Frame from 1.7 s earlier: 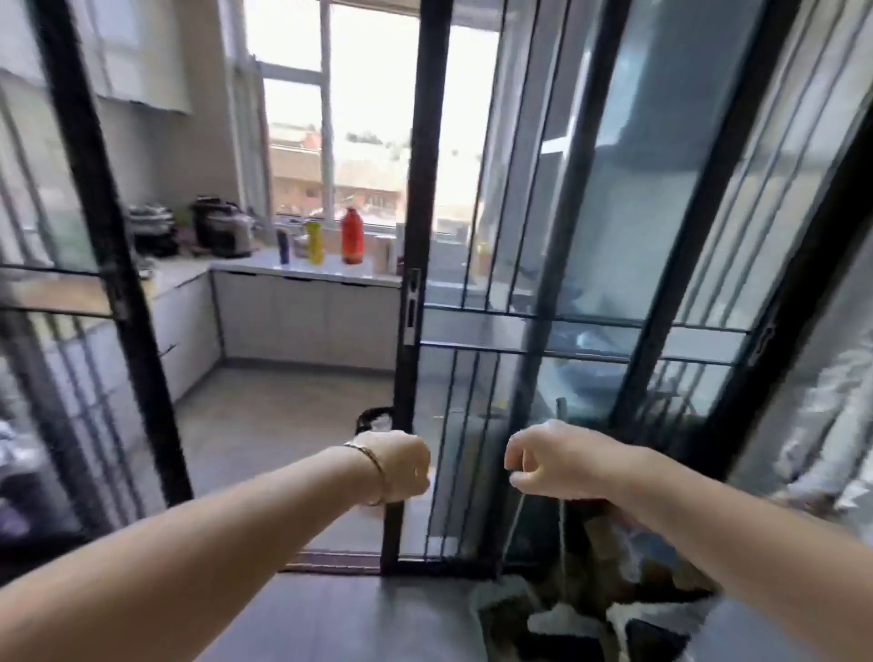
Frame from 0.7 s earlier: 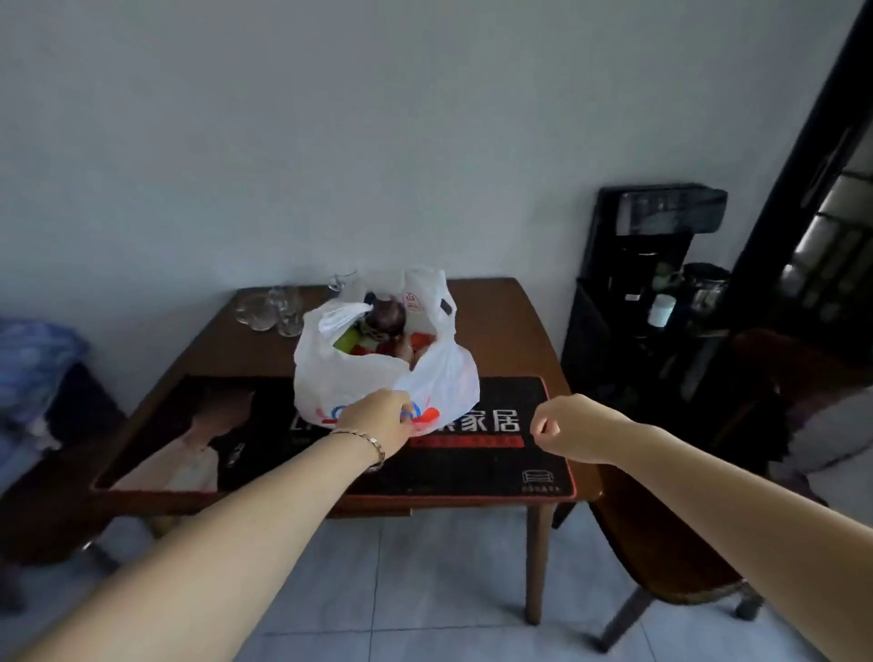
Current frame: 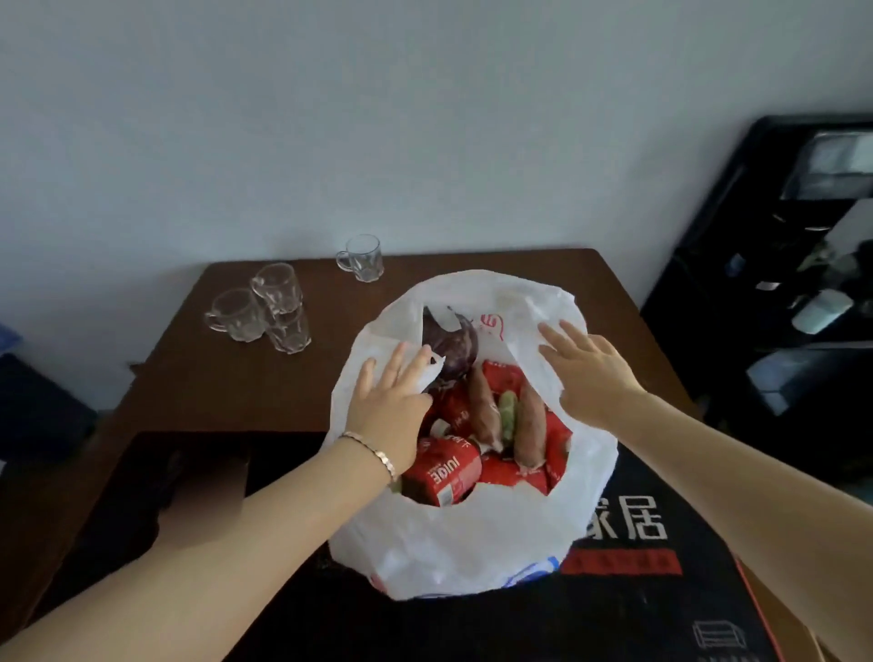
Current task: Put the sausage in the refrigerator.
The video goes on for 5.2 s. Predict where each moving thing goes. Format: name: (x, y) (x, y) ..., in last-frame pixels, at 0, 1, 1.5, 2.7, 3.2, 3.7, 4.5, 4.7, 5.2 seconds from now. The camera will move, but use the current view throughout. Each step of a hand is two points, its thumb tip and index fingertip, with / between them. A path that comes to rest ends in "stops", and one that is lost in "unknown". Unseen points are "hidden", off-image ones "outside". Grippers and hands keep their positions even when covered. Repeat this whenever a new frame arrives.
plastic-wrapped sausage: (483, 407) (479, 389) (465, 390) hidden hidden hidden hidden hidden hidden
plastic-wrapped sausage: (529, 426) (536, 413) (606, 420) hidden hidden hidden hidden hidden hidden
left hand: (417, 416)/(433, 398) (502, 380)/(476, 372) (483, 394)/(456, 391) unknown
right hand: (550, 383)/(533, 337) (524, 421)/(534, 412) (600, 441)/(607, 409) unknown

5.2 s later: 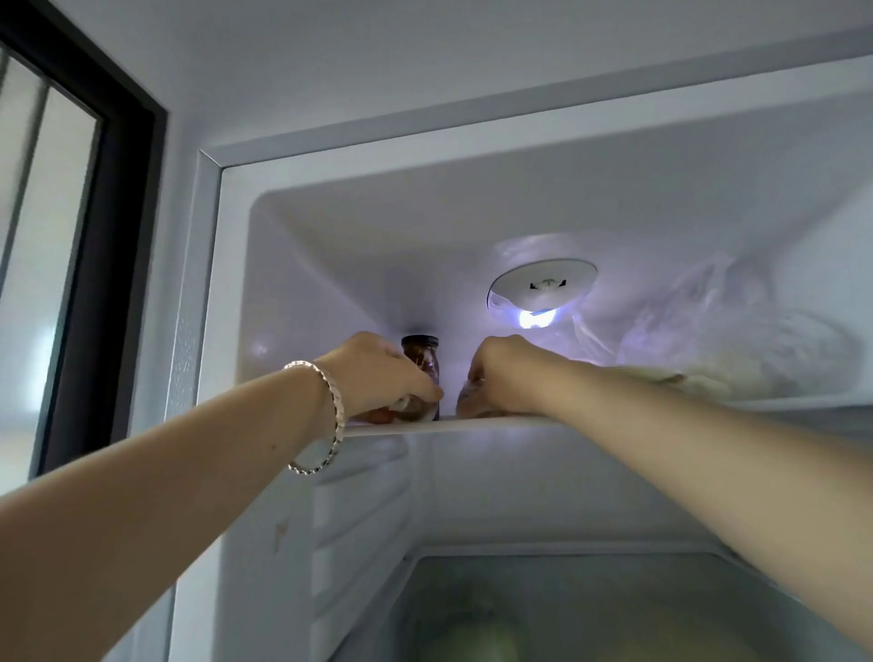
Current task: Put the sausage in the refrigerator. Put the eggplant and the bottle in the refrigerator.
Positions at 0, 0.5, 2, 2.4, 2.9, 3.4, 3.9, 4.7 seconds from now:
plastic-wrapped sausage: (396, 410) (433, 400) hidden hidden hidden hidden hidden hidden
left hand: (447, 402)/(426, 397) (439, 409)/(433, 413) unknown
right hand: (458, 410)/(483, 410) (477, 405)/(465, 382) unknown

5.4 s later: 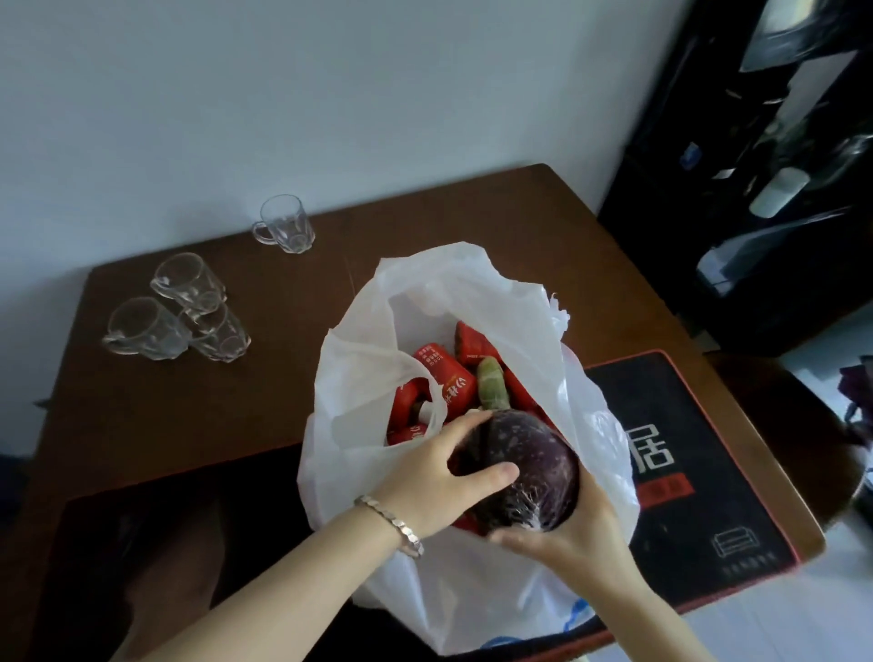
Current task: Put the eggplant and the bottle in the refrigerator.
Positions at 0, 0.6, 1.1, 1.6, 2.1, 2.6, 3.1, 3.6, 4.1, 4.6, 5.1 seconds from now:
round purple eggplant in plastic wrap: (518, 471) (688, 427) (667, 458) outside hidden hidden hidden hidden hidden hidden hidden
red juice bottle with white cap: hidden (464, 452) (484, 420) outside hidden hidden hidden hidden hidden hidden hidden
left hand: (518, 463)/(501, 400) (501, 469)/(473, 411) (516, 452)/(502, 355) outside unknown
right hand: (480, 557)/(525, 462) (667, 528)/(720, 374) (620, 530)/(697, 403) outside unknown

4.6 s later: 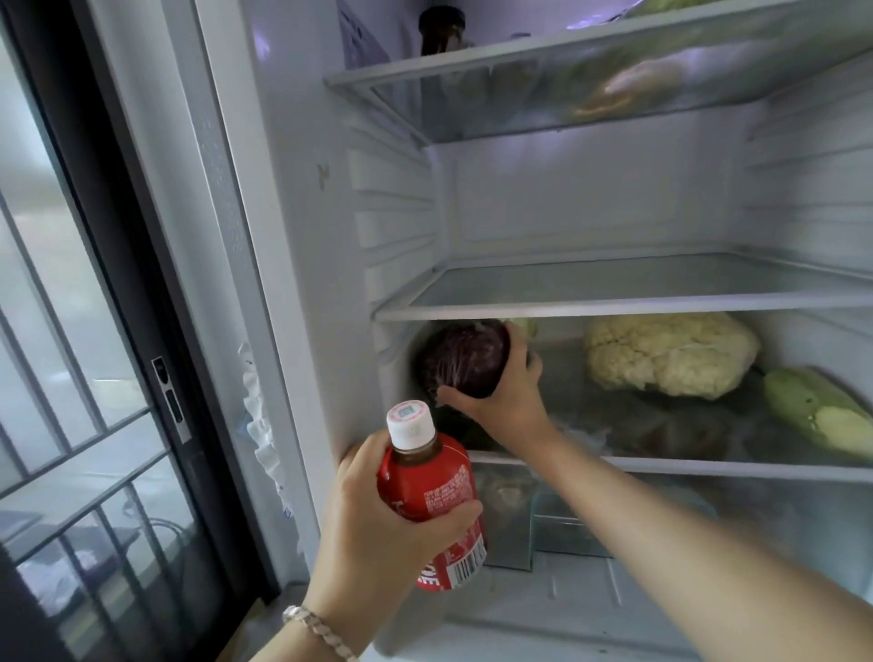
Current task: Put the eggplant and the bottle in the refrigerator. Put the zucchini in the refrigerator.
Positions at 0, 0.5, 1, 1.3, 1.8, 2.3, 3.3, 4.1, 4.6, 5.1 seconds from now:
round purple eggplant in plastic wrap: (464, 364) (480, 376) stops
red juice bottle with white cap: (431, 501) (436, 491) (599, 228) (547, 221) (474, 228) (461, 231) stops
left hand: (483, 519)/(434, 447) (499, 509)/(449, 426) (563, 305)/(535, 203) (458, 282)/(465, 319) (456, 293)/(463, 322) (456, 291)/(453, 330) unknown
right hand: (437, 394)/(502, 319) (481, 399)/(510, 339) (564, 275)/(603, 169) (520, 208)/(545, 191) (460, 210)/(483, 214) (477, 247)/(480, 240) unknown

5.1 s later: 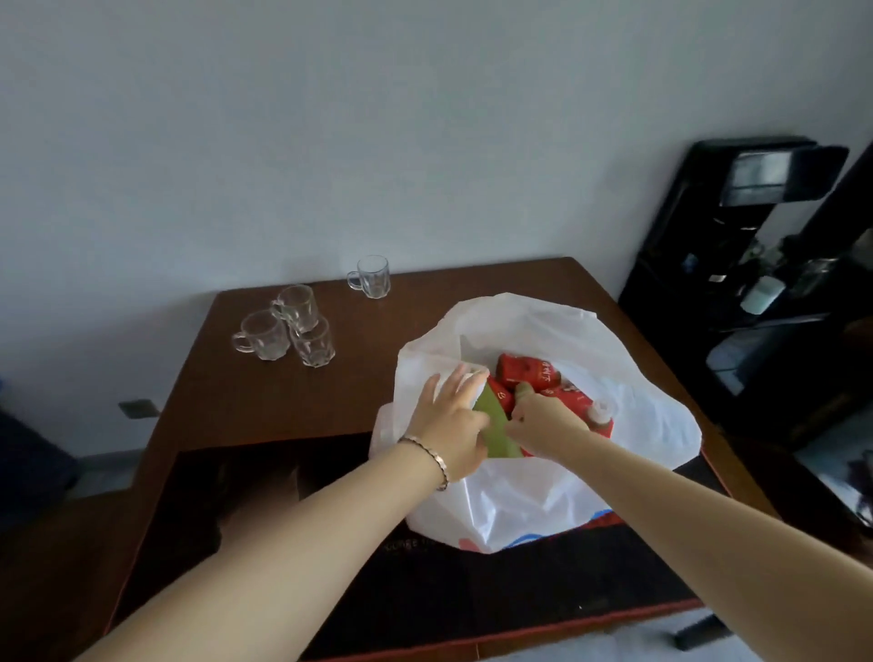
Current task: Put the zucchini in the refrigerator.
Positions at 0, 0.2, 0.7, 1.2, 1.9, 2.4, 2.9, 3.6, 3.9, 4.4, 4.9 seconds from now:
white plastic shopping bag: (532, 420) (509, 404) (521, 377) (556, 393) (532, 404) (532, 404) hidden hidden hidden hidden hidden
long green zucchini: (494, 420) (478, 398) (496, 400) (680, 387) (664, 403) (795, 498) hidden hidden hidden hidden hidden
small green vegetable in plastic wrap: (524, 393) (524, 393) (524, 393) (524, 393) (519, 421) (613, 395) hidden hidden hidden hidden hidden
left hand: (480, 429)/(474, 433) (422, 414)/(432, 400) (428, 394)/(451, 349) (504, 386)/(513, 363) (530, 426)/(520, 431) (603, 416)/(619, 393) unknown
right hand: (509, 422)/(518, 424) (469, 417)/(517, 394) (500, 437)/(514, 406) (673, 427)/(703, 383) (657, 440)/(676, 397) (760, 552)/(813, 519) unknown

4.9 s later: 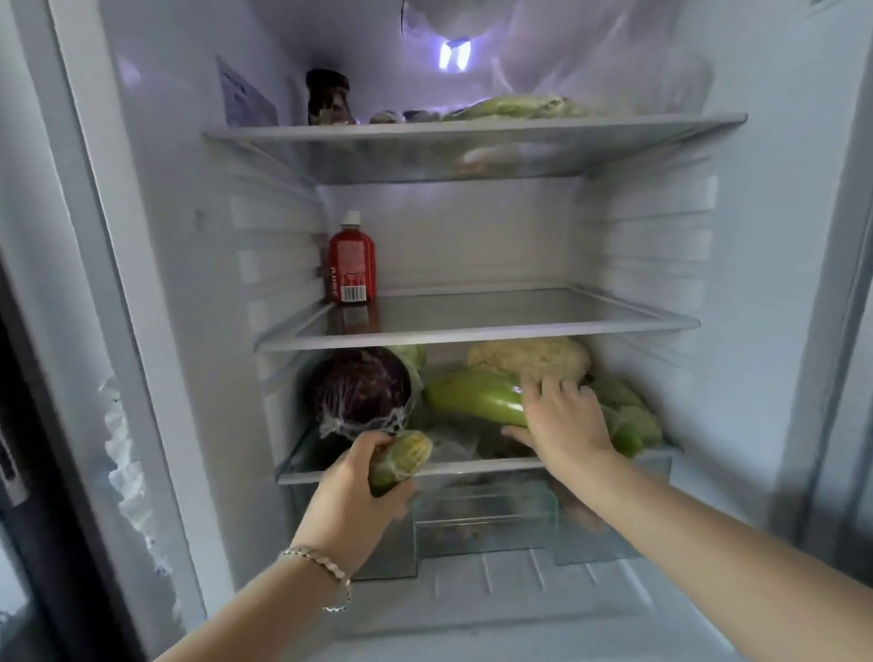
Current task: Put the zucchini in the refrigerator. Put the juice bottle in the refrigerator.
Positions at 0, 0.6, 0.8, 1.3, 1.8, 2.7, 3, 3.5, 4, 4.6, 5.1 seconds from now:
long green zucchini: (511, 404) (494, 413) (474, 401) (470, 404) (485, 407) (493, 408) (493, 408) hidden hidden hidden hidden
small green vegetable in plastic wrap: (398, 460) (401, 464) (401, 463) (408, 466) (594, 423) (583, 418) (583, 418) hidden hidden hidden hidden
left hand: (416, 477)/(399, 434) (418, 476)/(405, 430) (418, 476)/(407, 432) (432, 490)/(427, 445) (554, 458)/(536, 388) (481, 479)/(489, 426) (300, 661)/(292, 632) unknown
right hand: (503, 422)/(528, 367) (495, 414)/(520, 388) (463, 394)/(489, 381) (441, 452)/(448, 400) (584, 451)/(583, 412) (518, 568)/(511, 551) outside/(400, 661) unknown

